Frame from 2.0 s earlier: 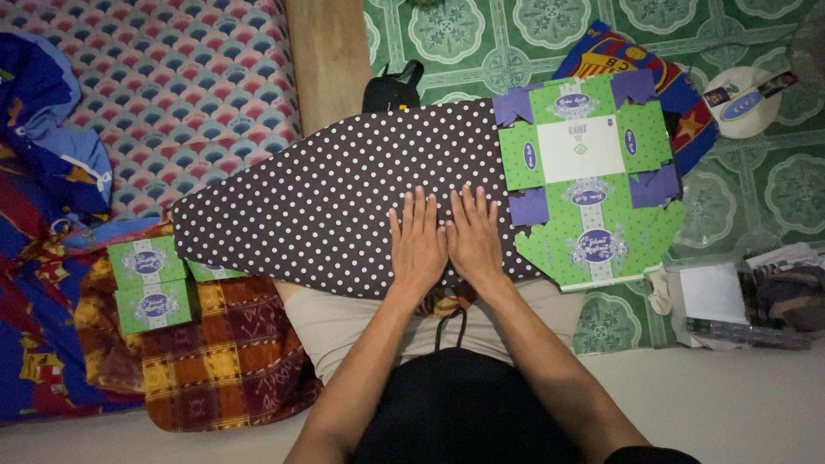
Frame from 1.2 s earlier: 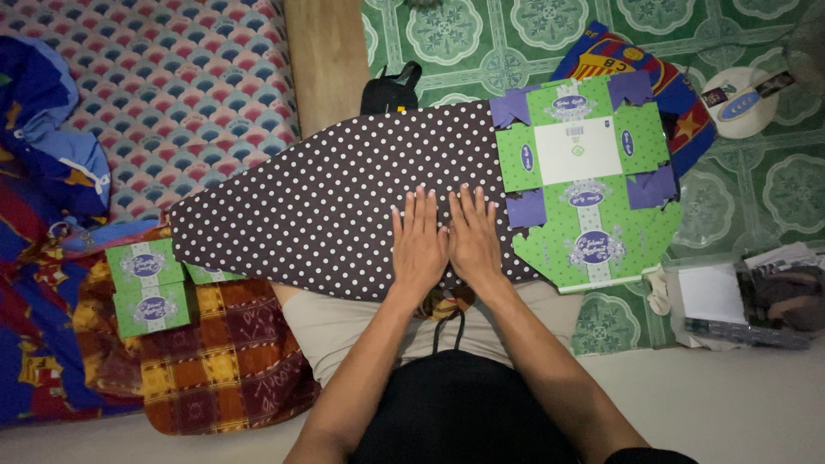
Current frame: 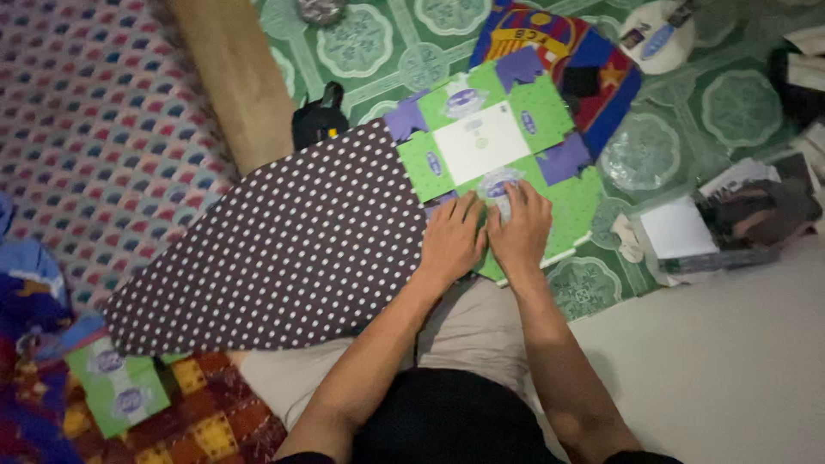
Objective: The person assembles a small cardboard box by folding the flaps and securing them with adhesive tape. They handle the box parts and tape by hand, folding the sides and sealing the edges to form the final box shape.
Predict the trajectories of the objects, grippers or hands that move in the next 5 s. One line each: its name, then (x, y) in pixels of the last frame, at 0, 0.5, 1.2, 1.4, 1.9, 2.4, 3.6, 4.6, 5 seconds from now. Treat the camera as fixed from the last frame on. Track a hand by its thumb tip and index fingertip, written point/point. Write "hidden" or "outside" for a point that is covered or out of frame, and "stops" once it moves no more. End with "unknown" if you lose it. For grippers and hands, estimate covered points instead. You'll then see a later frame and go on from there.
green and purple flat cardboard box blank: (495, 175) (495, 175) (494, 173) (485, 176) (451, 206) (376, 235) (334, 273) (310, 271) (314, 269)
left hand: (483, 231)/(481, 202) (495, 214)/(503, 186) (499, 209)/(495, 187) (493, 209)/(486, 187) (463, 225)/(453, 205) (411, 242)/(398, 223) (414, 264)/(388, 228) (387, 257)/(385, 234) (345, 262)/(356, 240)
right hand: (495, 208)/(507, 185) (505, 198)/(520, 178) (507, 195)/(529, 177) (512, 201)/(538, 179) (471, 220)/(501, 188) (421, 232)/(442, 190) (402, 230)/(416, 211) (428, 200)/(430, 202) (400, 209)/(395, 195)

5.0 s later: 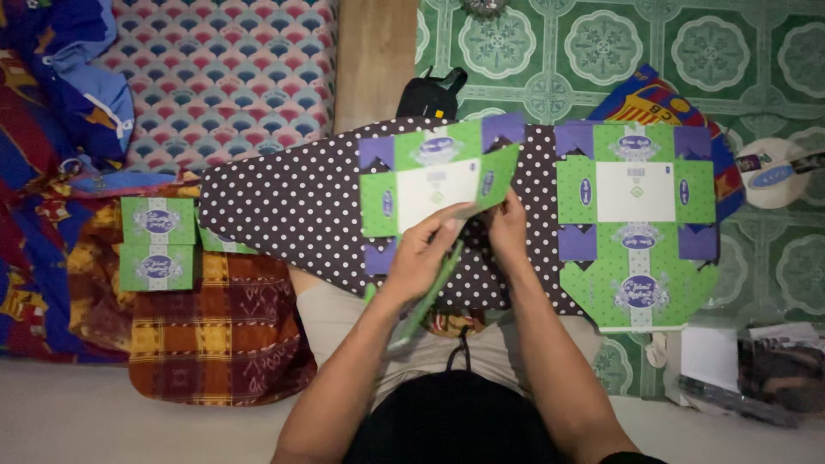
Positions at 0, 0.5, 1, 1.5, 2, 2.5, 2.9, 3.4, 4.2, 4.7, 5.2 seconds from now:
green and purple flat cardboard box blank: (436, 219) (430, 219) (385, 227) (364, 231) (417, 227) (447, 224) (427, 216) (427, 205) (418, 214) stops
left hand: (452, 225)/(467, 209) (402, 206)/(436, 205) (331, 213)/(348, 195) (299, 220)/(319, 196) (318, 191)/(323, 185) (381, 190)/(359, 169) (495, 240)/(495, 207) (488, 223)/(488, 192) (480, 222)/(478, 206) (472, 216)/(475, 194) (490, 232)/(486, 196)
right hand: (489, 198)/(488, 183) (490, 183)/(484, 160) (449, 165)/(463, 134) (435, 169)/(454, 165) (487, 195)/(510, 188) (527, 217)/(554, 209) (514, 221)/(537, 205) (523, 231)/(538, 205) (495, 225)/(508, 202) (467, 224)/(483, 205) (499, 211)/(508, 193)

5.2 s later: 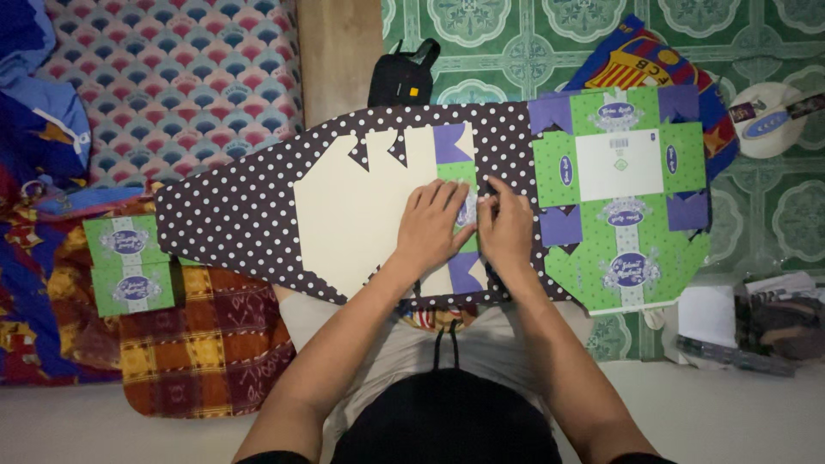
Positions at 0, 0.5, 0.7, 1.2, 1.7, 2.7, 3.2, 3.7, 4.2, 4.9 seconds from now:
green and purple flat cardboard box blank: (389, 213) (389, 216) (387, 215) (387, 218) (385, 214) (389, 218) (389, 217) (388, 212) (389, 214) (381, 228)
left hand: (471, 225)/(464, 187) (468, 218)/(463, 187) (469, 219)/(462, 187) (463, 213)/(459, 185) (465, 211)/(460, 183) (466, 217)/(457, 194) (465, 214)/(459, 193) (464, 208)/(458, 187) (464, 209)/(458, 186) (428, 251)/(422, 229)
right hand: (481, 201)/(489, 180) (476, 171)/(493, 173) (473, 170)/(490, 173) (474, 203)/(488, 207) (478, 234)/(491, 238) (472, 167)/(485, 178) (473, 185)/(484, 198) (475, 222)/(487, 232) (477, 246)/(490, 254) (438, 255)/(460, 218)

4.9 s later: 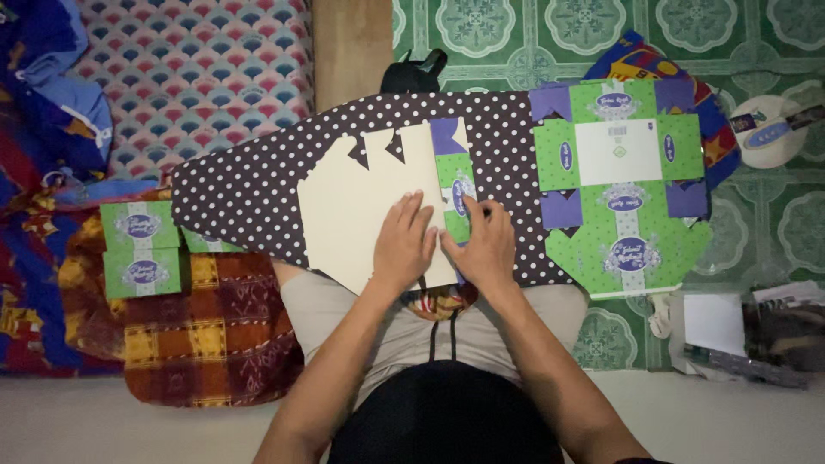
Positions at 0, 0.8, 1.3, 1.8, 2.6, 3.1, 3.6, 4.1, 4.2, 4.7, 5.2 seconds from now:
green and purple flat cardboard box blank: (389, 206) (404, 207) (401, 207) (400, 210) (376, 217) stops
left hand: (434, 229)/(429, 207) (443, 232)/(434, 209) (428, 222)/(428, 211) (426, 228)/(418, 210) (398, 211)/(401, 209) (378, 217)/(366, 191) (410, 215)/(409, 194) (415, 205)/(413, 180) stops
right hand: (444, 235)/(466, 198) (513, 225)/(503, 205) (495, 214)/(498, 184) (467, 221)/(486, 179) (409, 213)/(406, 186) (379, 226)/(403, 191) (428, 185)/(438, 176) (427, 168)/(442, 169) (425, 169)/(441, 171) (427, 194)/(444, 207) (426, 234)/(445, 247)

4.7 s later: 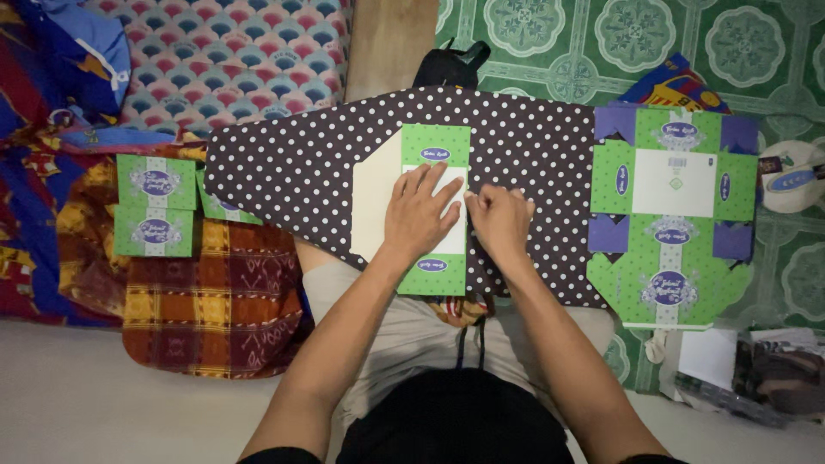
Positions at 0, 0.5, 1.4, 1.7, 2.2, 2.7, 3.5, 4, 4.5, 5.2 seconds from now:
green and purple flat cardboard box blank: (415, 209) (413, 208) (414, 211) (413, 211) (411, 210) (412, 210) (413, 210) (437, 208) (443, 208) (435, 200)
left hand: (455, 204)/(458, 180) (455, 204)/(459, 179) (456, 204)/(452, 184) (455, 203)/(451, 182) (454, 203)/(451, 184) (454, 203)/(451, 183) (418, 204)/(390, 187) (496, 226)/(494, 204) (502, 234)/(506, 207) (528, 233)/(534, 203)
right hand: (467, 196)/(483, 213) (463, 238)/(481, 254) (469, 169)/(483, 183) (466, 175)/(481, 187) (462, 217)/(476, 226) (460, 249)/(477, 256) (443, 221)/(457, 198) (516, 205)/(513, 189) (513, 222)/(521, 207) (535, 225)/(539, 205)

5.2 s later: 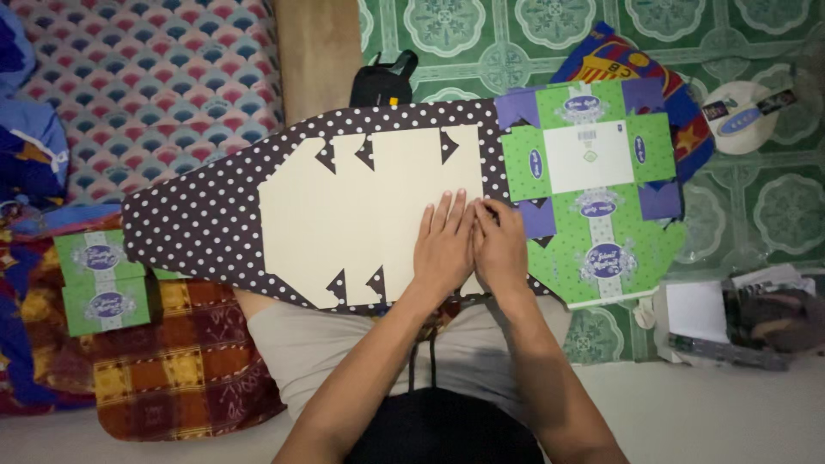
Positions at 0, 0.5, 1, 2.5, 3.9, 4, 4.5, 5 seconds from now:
green and purple flat cardboard box blank: (374, 217) (376, 216) (408, 222) (426, 221) stops
left hand: (470, 231)/(470, 201) (408, 230)/(401, 204) (303, 248)/(286, 231) (336, 250)/(329, 237) (341, 278)/(298, 224) (342, 277)/(298, 219) (345, 278)/(302, 220) (344, 280)/(313, 222)
right hand: (475, 222)/(475, 202) (417, 233)/(411, 206) (316, 244)/(312, 216) (320, 218)/(318, 193) (332, 260)/(314, 189) (330, 260)/(321, 182) (328, 215)/(343, 146) (326, 191)/(351, 133)

